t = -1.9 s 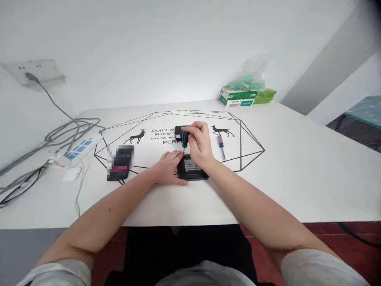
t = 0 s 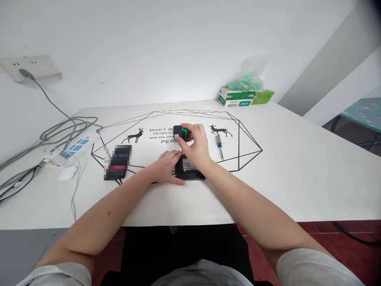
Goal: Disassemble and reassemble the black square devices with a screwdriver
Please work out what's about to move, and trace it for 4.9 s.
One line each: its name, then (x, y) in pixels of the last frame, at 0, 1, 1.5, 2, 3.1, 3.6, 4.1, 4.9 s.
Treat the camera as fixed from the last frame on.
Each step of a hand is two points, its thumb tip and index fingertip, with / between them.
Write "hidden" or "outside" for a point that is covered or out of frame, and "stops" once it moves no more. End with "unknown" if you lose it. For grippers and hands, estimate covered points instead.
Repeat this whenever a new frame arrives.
green and black screwdriver: (184, 140) (182, 138) (183, 138) (186, 134) (191, 136) (181, 143) (177, 148) (178, 150)
black square case with labelled drive: (190, 167) (190, 167) (190, 167) (190, 167) (192, 167) (183, 161) stops
left hand: (186, 185)/(187, 153) (186, 185)/(187, 152) (186, 185)/(186, 151) (184, 163)/(182, 150) (186, 185)/(186, 155) (178, 176)/(181, 152) unknown
right hand: (178, 137)/(180, 125) (179, 138)/(178, 123) (181, 137)/(179, 123) (185, 135)/(184, 120) (186, 134)/(189, 121) (176, 142)/(178, 130) (171, 148)/(171, 137) (176, 142)/(172, 138)

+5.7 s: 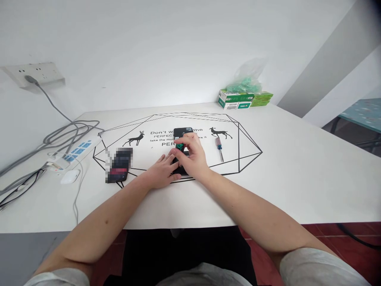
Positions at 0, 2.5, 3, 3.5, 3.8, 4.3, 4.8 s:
right hand: (174, 148)/(173, 142) (176, 148)/(177, 134) (175, 148)/(177, 135) (176, 146)/(182, 133) stops

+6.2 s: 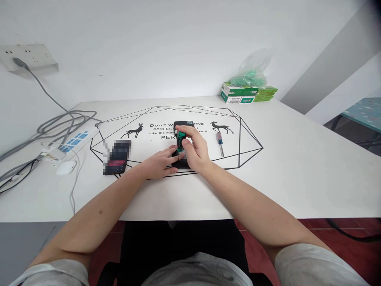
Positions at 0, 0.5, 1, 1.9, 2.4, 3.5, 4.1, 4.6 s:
green and black screwdriver: (180, 144) (179, 142) (179, 141) (180, 141) (185, 134) (193, 128) (188, 134) (189, 133)
left hand: (179, 170)/(185, 157) (178, 170)/(186, 158) (179, 170)/(186, 158) (178, 170)/(187, 157) (175, 156)/(173, 160) (177, 174)/(180, 150) (183, 174)/(186, 150) (183, 174)/(186, 150)
right hand: (183, 139)/(176, 129) (179, 140)/(174, 130) (177, 142)/(174, 129) (177, 141)/(178, 127) (184, 133)/(190, 120) (192, 126)/(194, 115) (185, 132)/(185, 122) (181, 132)/(188, 123)

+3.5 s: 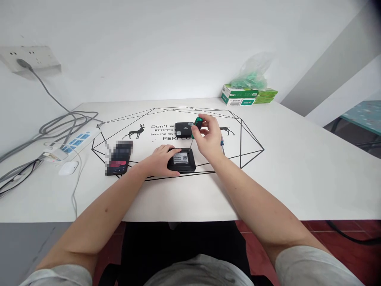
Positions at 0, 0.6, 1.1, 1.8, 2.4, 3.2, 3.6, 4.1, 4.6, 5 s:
green and black screwdriver: (195, 130) (191, 135) (192, 134) (191, 136) (191, 136) (193, 134) stops
right hand: (194, 128)/(197, 117) (188, 133)/(188, 123) (183, 133)/(190, 124) (185, 132)/(185, 125) (193, 129)/(187, 123) (192, 132)/(192, 118) (187, 132)/(191, 120) (186, 133)/(188, 120) (186, 133)/(190, 117) (189, 133)/(192, 119)

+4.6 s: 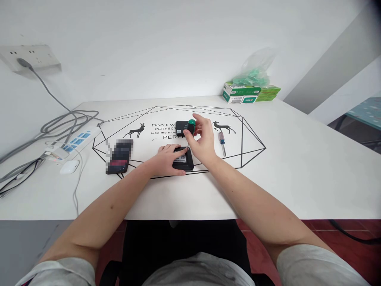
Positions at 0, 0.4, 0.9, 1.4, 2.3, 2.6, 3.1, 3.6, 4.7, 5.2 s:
green and black screwdriver: (190, 130) (191, 130) (192, 129) (193, 128) (203, 142) stops
clear-handled screwdriver with blue collar: (223, 142) (223, 142) (223, 142) (223, 142) (223, 142) (222, 141) (190, 135) (154, 135) (158, 138) (152, 139)
left hand: (185, 174)/(188, 150) (185, 174)/(188, 150) (186, 174)/(188, 149) (176, 149)/(176, 152) (168, 149)/(168, 143) (172, 174)/(172, 147) (178, 152)/(177, 138) (165, 138)/(158, 129) (169, 140)/(158, 130) (151, 126)/(149, 130)
right hand: (186, 131)/(190, 115) (189, 132)/(191, 117) (191, 130)/(195, 116) (194, 126)/(201, 112) (201, 138)/(202, 135) (212, 134)/(219, 131) (188, 124)/(192, 119) (178, 169)/(172, 145) (178, 173)/(170, 146) (178, 173)/(170, 147)

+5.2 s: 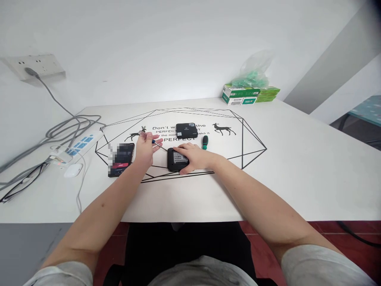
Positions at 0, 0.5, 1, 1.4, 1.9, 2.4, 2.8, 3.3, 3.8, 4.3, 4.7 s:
clear-handled screwdriver with blue collar: (154, 141) (153, 139) (153, 145) (155, 146) (155, 142) (156, 147) (159, 149) (160, 150) (152, 148) (147, 152) (147, 152)
left hand: (152, 129)/(151, 133) (159, 135)/(141, 124) (154, 140)/(144, 134) (158, 141)/(148, 136) (161, 137)/(149, 129) (160, 141)/(151, 136) (163, 143)/(156, 138) (167, 148)/(160, 140) (155, 146)/(154, 142) (171, 165)/(170, 143) (179, 174)/(176, 145)
right hand: (179, 175)/(171, 149) (180, 175)/(172, 149) (183, 175)/(172, 149) (186, 178)/(171, 151) (183, 178)/(171, 151) (184, 178)/(171, 154) (185, 177)/(170, 153) (185, 178)/(171, 152) (179, 175)/(170, 152) (178, 172)/(171, 153) (178, 164)/(173, 146)

